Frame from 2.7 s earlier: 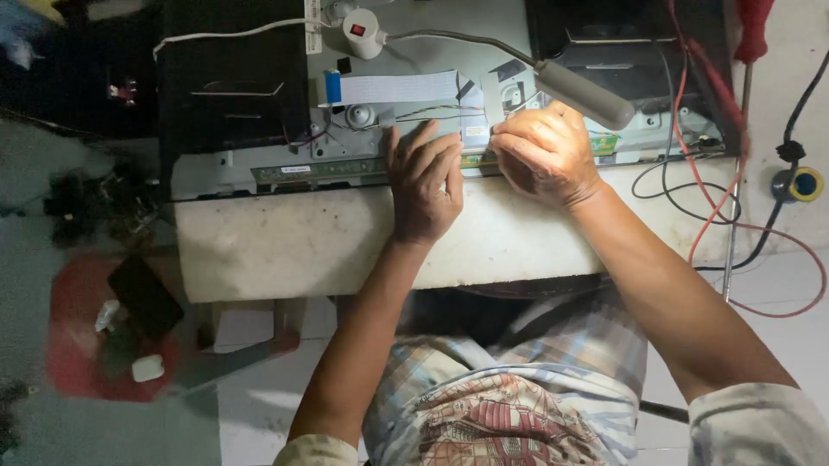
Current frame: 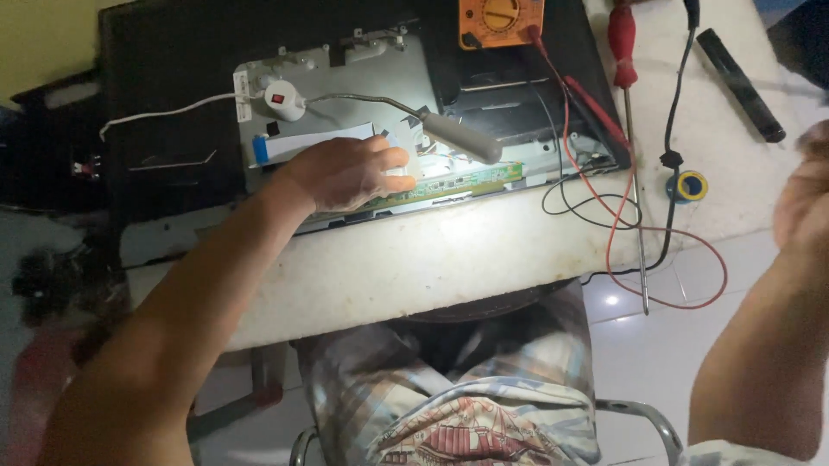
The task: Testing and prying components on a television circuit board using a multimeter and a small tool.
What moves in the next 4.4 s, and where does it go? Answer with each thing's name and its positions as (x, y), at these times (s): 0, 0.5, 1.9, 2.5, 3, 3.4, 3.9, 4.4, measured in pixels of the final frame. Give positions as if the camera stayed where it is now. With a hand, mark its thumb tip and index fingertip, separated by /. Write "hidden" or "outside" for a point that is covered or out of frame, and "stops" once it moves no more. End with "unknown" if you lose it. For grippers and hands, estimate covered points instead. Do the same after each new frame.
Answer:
small blue-handled screwdriver: hidden (527, 214) (516, 185) (508, 186) (488, 213) (487, 222) (474, 238) (446, 225)
right hand: outside/(802, 133) (474, 210)/(468, 208) (529, 177)/(565, 167) (524, 179)/(553, 178) (509, 225)/(503, 211) (503, 235)/(497, 224) (490, 255)/(486, 237) (461, 236)/(454, 227)

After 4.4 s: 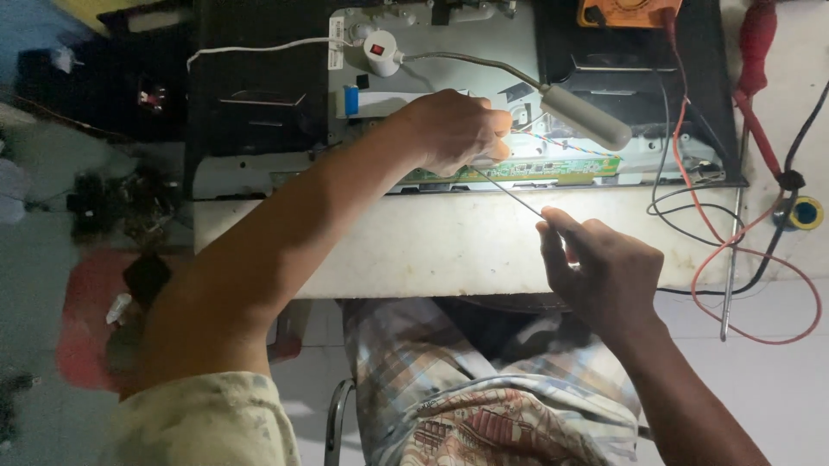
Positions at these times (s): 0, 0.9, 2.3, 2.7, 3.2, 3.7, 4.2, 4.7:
small blue-handled screwdriver: (532, 211) (492, 237) (432, 232) (431, 232) (431, 230) (431, 234) stops
left hand: (464, 151)/(480, 161) (461, 140)/(477, 156) (456, 139)/(475, 155) (458, 141)/(471, 157) (456, 143)/(475, 156) (451, 140)/(472, 156) (453, 139)/(479, 154) (458, 148)/(476, 161)
right hand: (545, 225)/(541, 215) (510, 264)/(499, 259) (419, 256)/(422, 248) (415, 253)/(420, 245) (416, 251)/(419, 241) (419, 252)/(419, 239) (412, 248)/(416, 226) (411, 258)/(416, 232)

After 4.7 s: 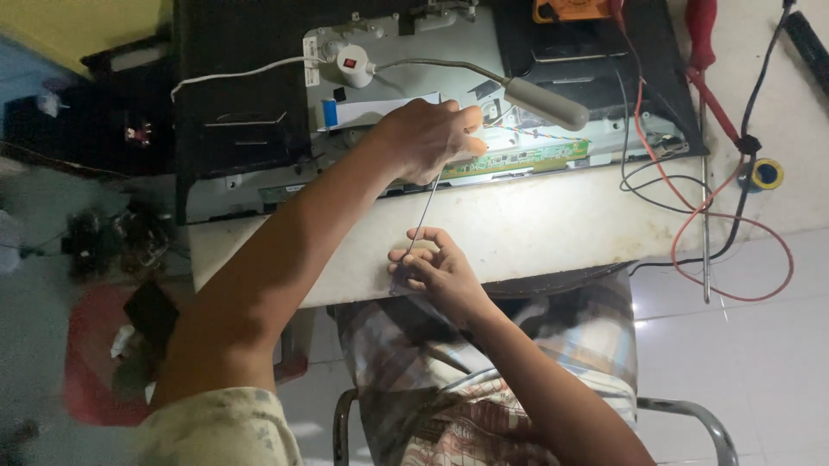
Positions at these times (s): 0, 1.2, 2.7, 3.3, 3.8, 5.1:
small blue-handled screwdriver: (417, 233) (412, 234) (410, 243) (463, 162) (475, 144) (548, 183)
left hand: (439, 149)/(458, 159) (438, 148)/(453, 125) (427, 138)/(442, 130) (421, 135)/(419, 134) (423, 126)/(421, 125) (446, 150)/(446, 123)
right hand: (405, 257)/(408, 232) (398, 263)/(400, 237) (417, 267)/(404, 250) (465, 167)/(461, 155) (467, 150)/(468, 135) (548, 217)/(545, 194)

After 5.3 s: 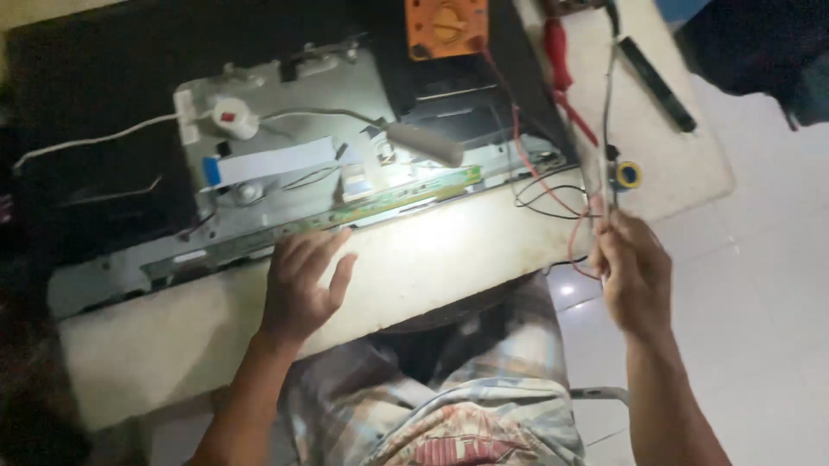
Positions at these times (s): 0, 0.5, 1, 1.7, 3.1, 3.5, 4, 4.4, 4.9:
small blue-handled screwdriver: (604, 194) (613, 95) (597, 105) stops
red multimeter probe with lead: (579, 120) (579, 120) (579, 120) (579, 120) (592, 178) (595, 270) (416, 369) (457, 461) outside
black multimeter lead with clip: (544, 201) (544, 201) (544, 201) (544, 201) (570, 256) (711, 213) (722, 204) (477, 317) (537, 290)
left hand: (352, 254)/(349, 236) (368, 274)/(369, 258) (371, 275)/(371, 261) (366, 275)/(369, 259) (553, 130)/(570, 136) (619, 268)/(641, 202) (437, 356)/(427, 341) (470, 458)/(468, 432) outside/(247, 428)
right hand: (606, 227)/(596, 206) (629, 111)/(632, 98) (567, 220)/(576, 197) (619, 96)/(623, 65) (625, 214)/(608, 215) (795, 143)/(729, 118) (750, 180)/(708, 195) (512, 362)/(465, 325) (517, 309)/(518, 301)

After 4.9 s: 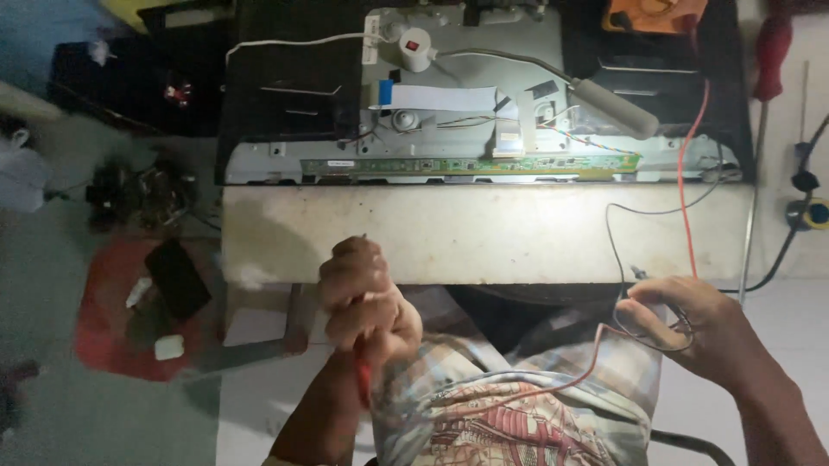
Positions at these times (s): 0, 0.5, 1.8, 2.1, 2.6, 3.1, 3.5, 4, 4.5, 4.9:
red multimeter probe with lead: (361, 349) (521, 233) (520, 211) (522, 212) (520, 204) (527, 205) stops
black multimeter lead with clip: (654, 298) (628, 218) (673, 191) (675, 191) (687, 131) (625, 88) (620, 84) (612, 93) (611, 103) (653, 95)
left hand: (379, 334)/(394, 304) (540, 241)/(552, 202) (545, 199)/(551, 187) (547, 199)/(550, 186) stops
right hand: (628, 309)/(630, 301) (599, 204)/(583, 191) (652, 180)/(644, 176) (648, 177)/(646, 174) (665, 136)/(669, 129) (597, 117)/(596, 104) (597, 119)/(596, 93) (582, 121)/(581, 129) (576, 126)/(582, 115) (654, 92)/(656, 84)

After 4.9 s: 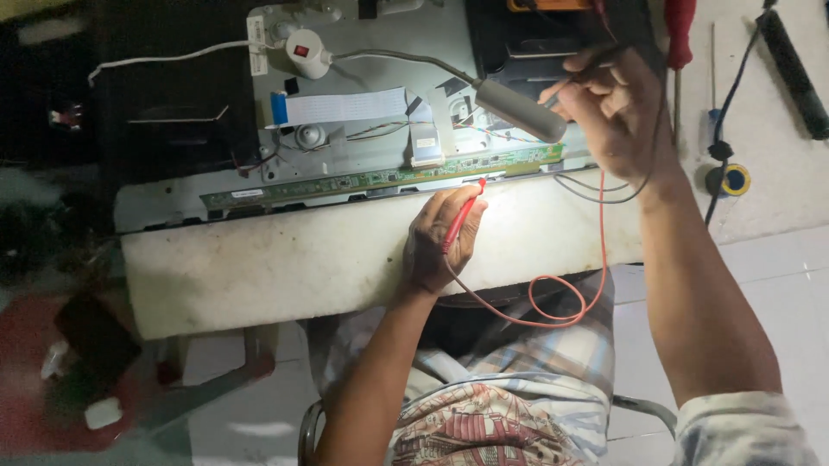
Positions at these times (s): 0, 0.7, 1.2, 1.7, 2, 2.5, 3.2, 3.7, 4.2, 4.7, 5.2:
red multimeter probe with lead: (461, 219) (462, 219) (460, 218) (460, 218) (463, 219) (464, 305) (608, 201) (594, 199) stops
black multimeter lead with clip: (562, 96) (527, 133) (478, 131) (466, 135) (478, 148) (478, 148) (461, 166) stops
left hand: (481, 205)/(478, 191) (486, 207)/(483, 192) (480, 206)/(477, 192) (480, 206)/(476, 191) (481, 205)/(478, 191) (493, 290)/(488, 283) (477, 181)/(473, 160) (475, 231)/(478, 223) (469, 255)/(475, 233) (466, 242)/(468, 221) (465, 237)/(469, 220)
right hand: (567, 87)/(568, 77) (513, 140)/(524, 126) (478, 124)/(472, 130) (471, 143)/(471, 139) (545, 138)/(540, 110) (497, 308)/(488, 278) (571, 180)/(569, 169) (561, 172)/(574, 173) (566, 173)/(576, 170) stops

